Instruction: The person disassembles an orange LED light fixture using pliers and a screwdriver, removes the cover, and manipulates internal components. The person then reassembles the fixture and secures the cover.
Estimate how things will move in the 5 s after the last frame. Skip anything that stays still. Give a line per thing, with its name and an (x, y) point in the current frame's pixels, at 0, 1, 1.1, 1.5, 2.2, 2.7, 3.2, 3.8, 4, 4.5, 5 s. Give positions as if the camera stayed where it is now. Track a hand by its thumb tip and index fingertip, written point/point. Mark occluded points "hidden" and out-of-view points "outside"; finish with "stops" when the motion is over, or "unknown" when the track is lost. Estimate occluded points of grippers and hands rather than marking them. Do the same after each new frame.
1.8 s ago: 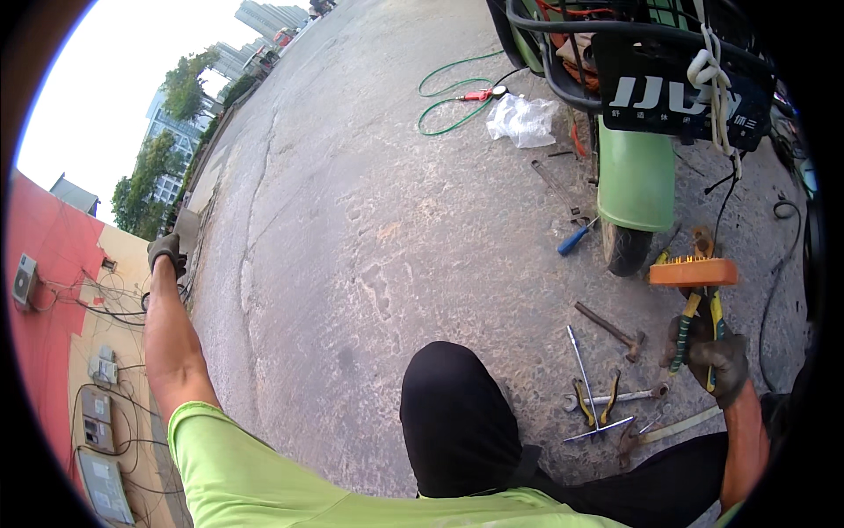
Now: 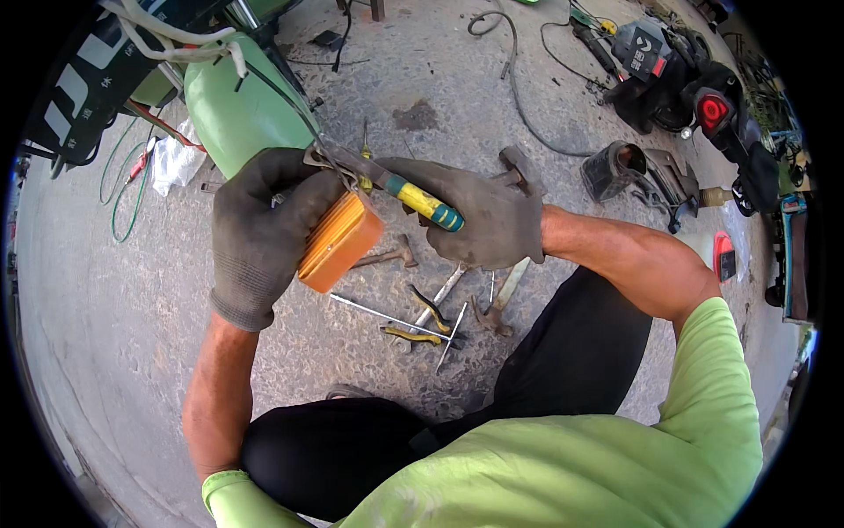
orange LED light fixture: (340, 242) (353, 226) (353, 223) (348, 200) (327, 182) (325, 180) (339, 186) (367, 231) (309, 242) (316, 222) (319, 213)
yellow and teal handled pliers: (406, 193) (412, 194) (412, 195) (417, 186) (409, 176) (407, 176) (416, 177) (434, 205) (370, 207) (385, 193) (385, 188)
yellow and black handled pliers: (427, 326) (427, 326) (427, 326) (427, 326) (427, 326) (427, 326) (427, 326) (427, 326) (428, 326) (373, 314) hidden
silver T-handle socket wrench: (396, 321) (396, 321) (396, 321) (396, 321) (396, 321) (393, 330) (326, 286) (304, 277) stops
right hand: (438, 227)/(384, 160) (434, 259)/(391, 187) (431, 258)/(391, 189) (435, 246)/(399, 190) (428, 254)/(413, 219) (427, 261)/(423, 244) (437, 256)/(414, 213) (449, 272)/(411, 205) (424, 266)/(376, 205) (433, 268)/(381, 201) (431, 257)/(381, 191)

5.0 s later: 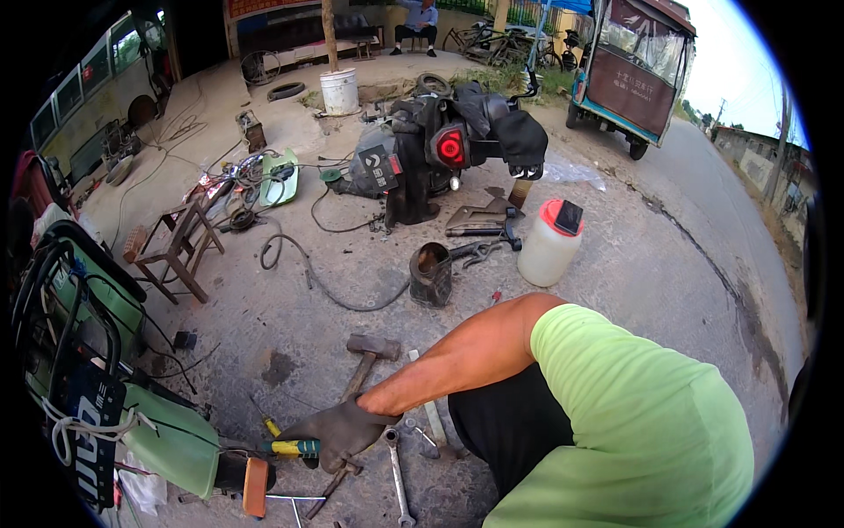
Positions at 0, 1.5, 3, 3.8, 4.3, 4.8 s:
orange LED light fixture: (256, 486) (263, 453) (261, 450) (263, 453) (262, 456) (262, 462)
yellow and teal handled pliers: (280, 449) (296, 434) (299, 435) (300, 437) (301, 441) (300, 446)
right hand: (335, 470)/(283, 450) (328, 461)/(297, 444) (333, 463)/(304, 447) (333, 466)/(303, 448) (335, 469)/(298, 447) (332, 474)/(299, 453)

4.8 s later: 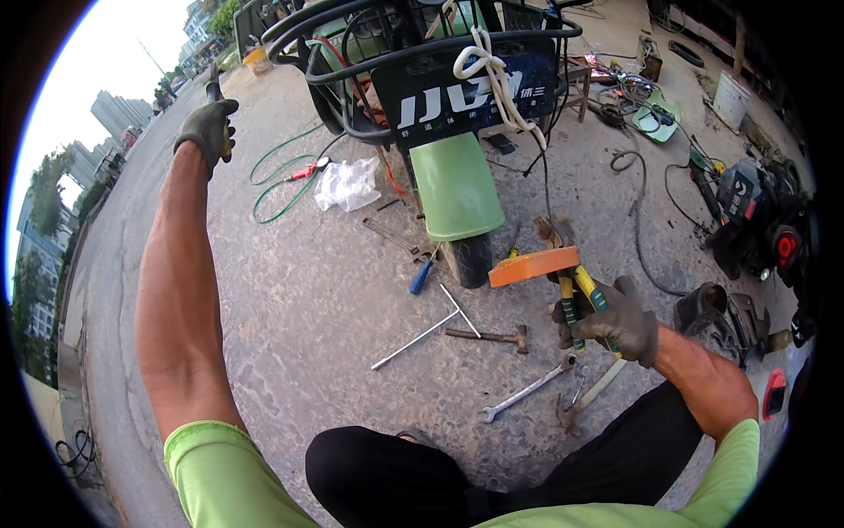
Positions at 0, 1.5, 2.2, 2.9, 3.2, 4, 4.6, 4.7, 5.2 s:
orange LED light fixture: (534, 265) (512, 294) (503, 310) (504, 325) (504, 323) (514, 317) (514, 328) stops
yellow and teal handled pliers: (575, 288) (561, 283) (554, 297) (561, 301) stops
yellow and black handled pliers: (220, 119) (474, 279) (471, 302) (469, 302) (468, 293) (471, 292) (468, 307) stops
left hand: (238, 99)/(234, 111) (453, 315)/(473, 280) (459, 340)/(469, 324) (451, 345)/(468, 306) (447, 329)/(462, 292) (449, 329)/(460, 299) (452, 349)/(470, 314) stops
right hand: (574, 329)/(559, 291) (567, 329)/(556, 263) (558, 339)/(549, 276) (571, 338)/(545, 280) (571, 336)/(549, 276) (575, 334)/(551, 276) (572, 335)/(549, 273) (573, 332)/(548, 270) (579, 330)/(548, 270)

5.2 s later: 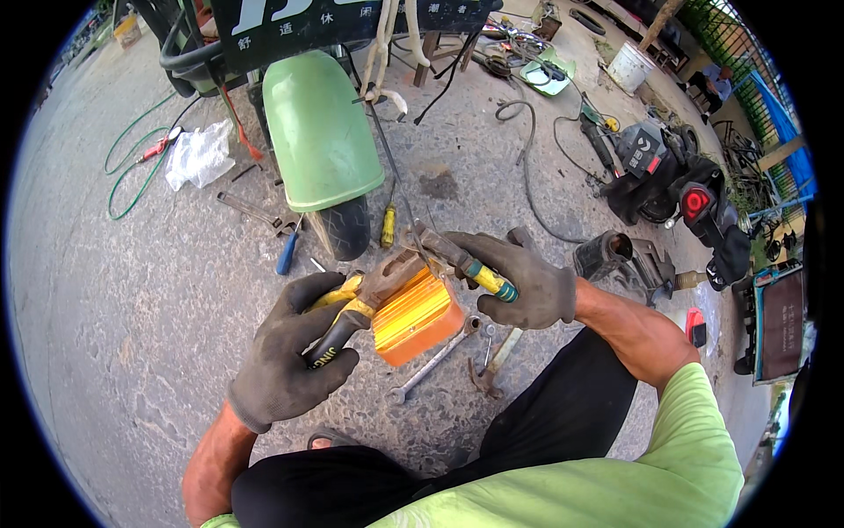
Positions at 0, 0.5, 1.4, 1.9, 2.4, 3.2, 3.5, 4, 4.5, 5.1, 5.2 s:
orange LED light fixture: (417, 319) (408, 325) (381, 339) (422, 194) (441, 185) (420, 209) (403, 222) (399, 200) (395, 194) (384, 221) (386, 226)
yellow and teal handled pliers: (476, 271) (469, 279) (457, 292) (474, 285) (489, 284) (492, 300) (490, 305) (489, 296) (486, 288) (484, 297) (484, 301)
yellow and black handled pliers: (357, 304) (350, 312) (321, 368) (348, 326) (311, 296) (340, 246) (328, 255) (360, 265) (350, 246) (333, 261) (333, 265)
left hand: (350, 356)/(360, 306) (351, 358)/(334, 282) (340, 402)/(358, 352) (355, 362)/(348, 311) (311, 317)/(293, 309) (318, 274)/(333, 240) (312, 288)/(329, 259) (346, 306)/(349, 280) (326, 278)/(346, 239) (308, 289)/(326, 256) (313, 291)/(329, 260)
right hand: (498, 305)/(449, 236) (490, 314)/(443, 242) (476, 320)/(422, 258) (503, 301)/(425, 287) (524, 296)/(435, 295) (528, 322)/(441, 325) (531, 329)/(432, 331) (513, 335)/(437, 309) (510, 313)/(447, 309) (514, 323)/(444, 327) (509, 328)/(447, 332)

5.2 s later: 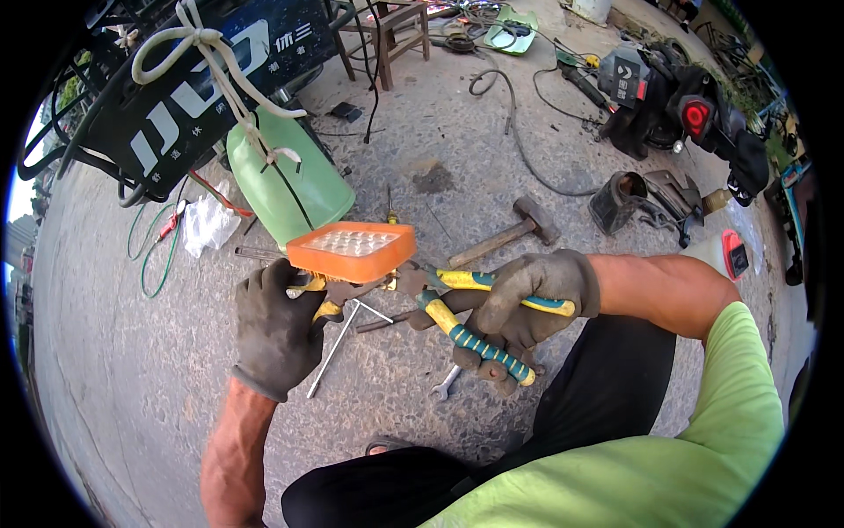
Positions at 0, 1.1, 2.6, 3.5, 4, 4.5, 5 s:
orange LED light fixture: (351, 251) (347, 236) (343, 226) (377, 239) (357, 226) (376, 233) (372, 246)
yellow and teal handled pliers: (452, 297) (434, 290) (438, 279) (461, 288) (444, 283) (458, 290) (458, 298)
yellow and black handled pliers: (326, 294) (366, 303) (370, 287) (354, 280) (389, 293) (378, 298) (356, 287)
left hand: (315, 321)/(320, 292) (392, 336)/(378, 307) (397, 324)/(381, 290) (356, 308)/(354, 275) (416, 332)/(395, 302) (386, 331)/(378, 305) (355, 313)/(353, 282)
right hand: (479, 319)/(427, 334) (442, 328)/(436, 346) (443, 320)/(441, 337) (479, 306)/(439, 308) (456, 318)/(435, 316) (472, 318)/(448, 323) (468, 314)/(438, 318)

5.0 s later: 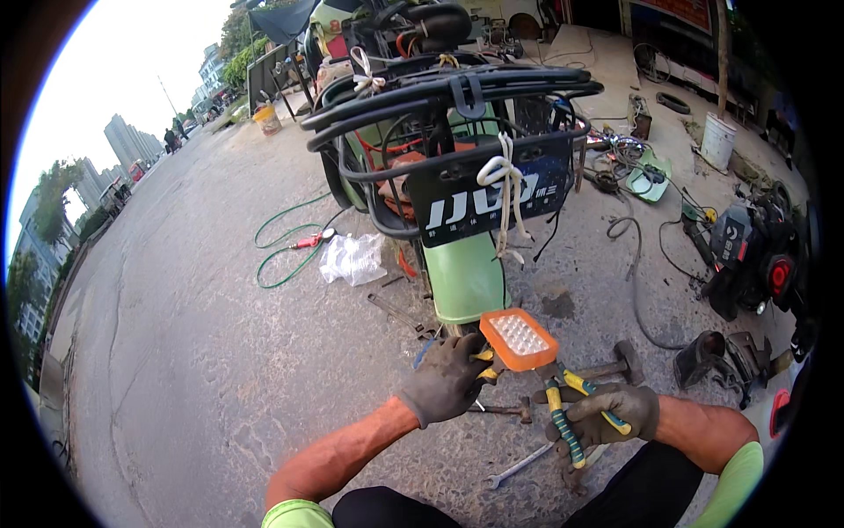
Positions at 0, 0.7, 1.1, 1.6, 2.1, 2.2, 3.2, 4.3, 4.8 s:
orange LED light fixture: (518, 338) (513, 323) (498, 324) (528, 324) (518, 345) (528, 345) (495, 347) (564, 322) (557, 317)
yellow and teal handled pliers: (566, 393) (568, 380) (550, 379) (574, 383) (565, 392) (574, 393) (550, 393) (603, 381) (594, 382)
yellow and black handled pliers: (488, 364) (489, 355) (506, 382) (503, 372) (484, 364) (496, 374) (497, 407) (494, 434) (494, 434)
left hand: (479, 383)/(487, 360) (472, 380)/(482, 355) (526, 424)/(519, 396) (502, 404)/(497, 384) (474, 384)/(482, 362) (495, 403)/(500, 376) (514, 422)/(506, 401) (534, 349)/(548, 334) (541, 351)/(548, 334)
right hand: (570, 405)/(545, 405) (572, 397)/(547, 402) (547, 406)/(540, 420) (580, 402)/(551, 400) (573, 403)/(542, 404) (574, 408)/(549, 414) (540, 417)/(538, 434) (623, 366)/(571, 398) (612, 379)/(562, 399)

